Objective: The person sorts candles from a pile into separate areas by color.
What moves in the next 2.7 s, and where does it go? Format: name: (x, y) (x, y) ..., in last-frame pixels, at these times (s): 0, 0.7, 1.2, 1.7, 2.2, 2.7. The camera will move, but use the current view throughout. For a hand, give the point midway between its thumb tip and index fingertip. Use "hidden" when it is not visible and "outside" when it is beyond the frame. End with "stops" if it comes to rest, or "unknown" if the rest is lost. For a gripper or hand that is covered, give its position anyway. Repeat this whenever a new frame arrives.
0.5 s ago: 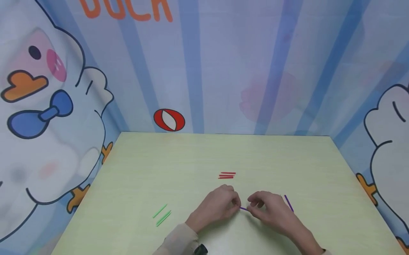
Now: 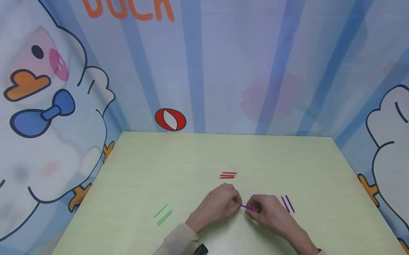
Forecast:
purple candle: (248, 208) (245, 205) (256, 194) (283, 190) (292, 198) (290, 200)
left hand: (235, 199) (231, 196) (219, 192) (210, 190) stops
right hand: (242, 206) (245, 202) (253, 193) (277, 190) (286, 198) (283, 200)

